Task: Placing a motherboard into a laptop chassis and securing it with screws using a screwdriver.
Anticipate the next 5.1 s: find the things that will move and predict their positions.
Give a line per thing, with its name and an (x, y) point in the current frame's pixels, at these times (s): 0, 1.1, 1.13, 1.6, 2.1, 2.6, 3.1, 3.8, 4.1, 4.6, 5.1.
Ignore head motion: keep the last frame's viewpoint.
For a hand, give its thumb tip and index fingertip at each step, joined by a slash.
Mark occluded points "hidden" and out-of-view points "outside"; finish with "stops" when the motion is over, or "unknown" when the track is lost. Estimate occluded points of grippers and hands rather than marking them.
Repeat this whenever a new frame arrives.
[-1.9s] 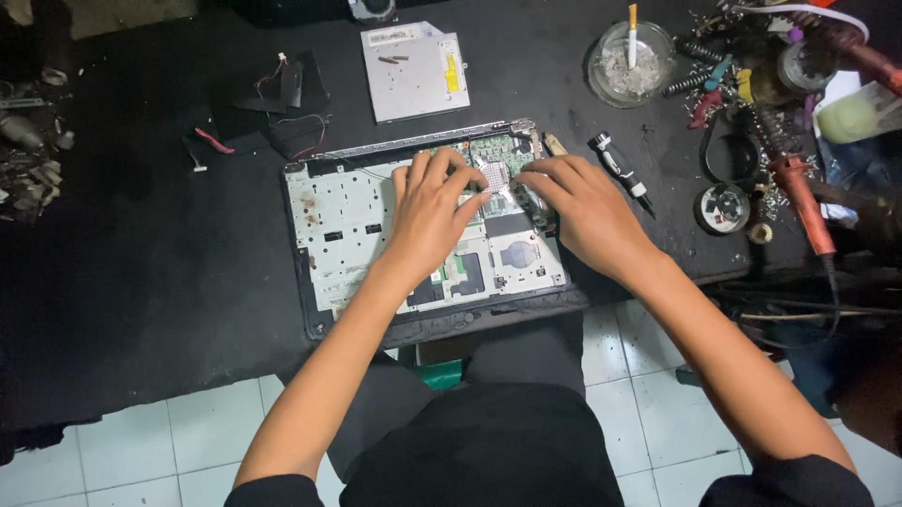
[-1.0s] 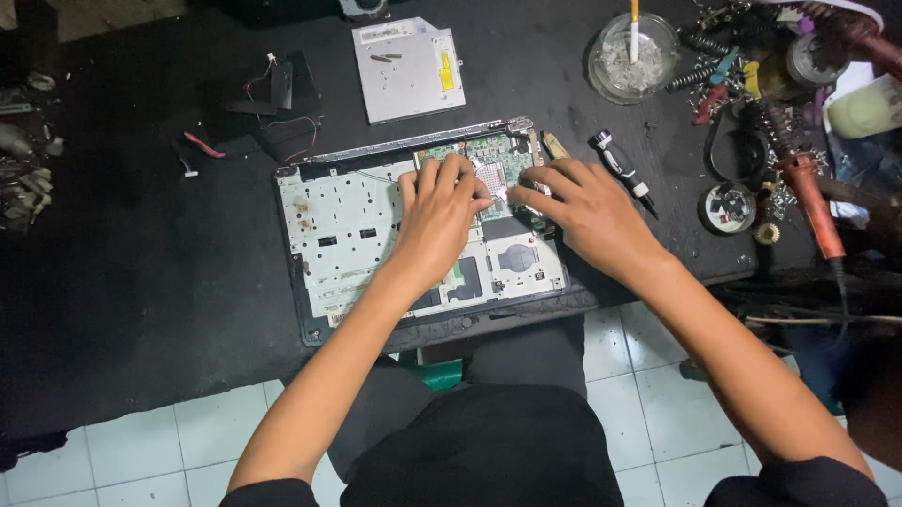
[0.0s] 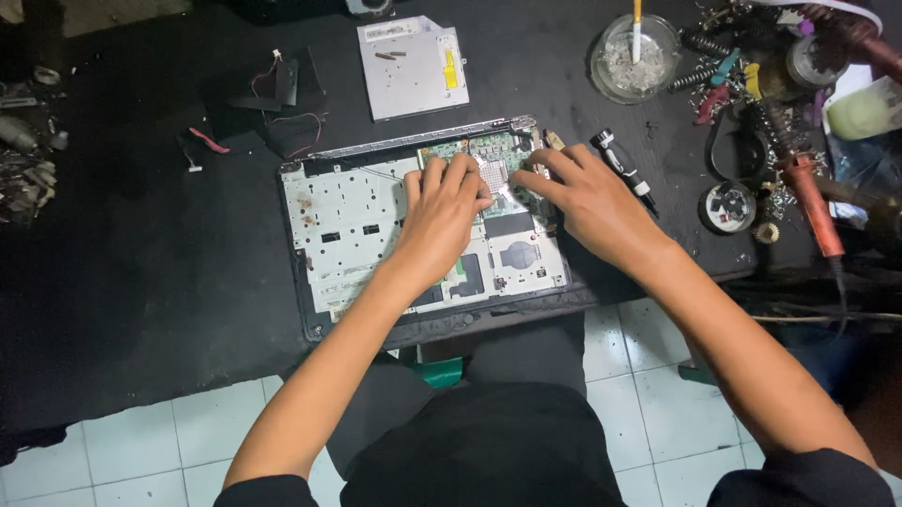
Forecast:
left hand: (486, 201)/(478, 205) (485, 201)/(476, 205) (484, 201)/(476, 205) (485, 202)/(474, 207) (485, 203)/(476, 207) (486, 203)/(474, 208) (485, 204)/(474, 207) (482, 201)/(473, 202) (478, 202)/(471, 200) (479, 211)/(484, 195) (491, 216)/(496, 194)
right hand: (569, 188)/(519, 181) (570, 189)/(518, 174) (570, 189)/(518, 173) (574, 201)/(521, 180) (570, 189)/(520, 170) (566, 204)/(520, 185) (560, 212)/(523, 195) (575, 205)/(522, 197) (577, 208)/(524, 196) (569, 201)/(522, 183) (574, 201)/(519, 192)

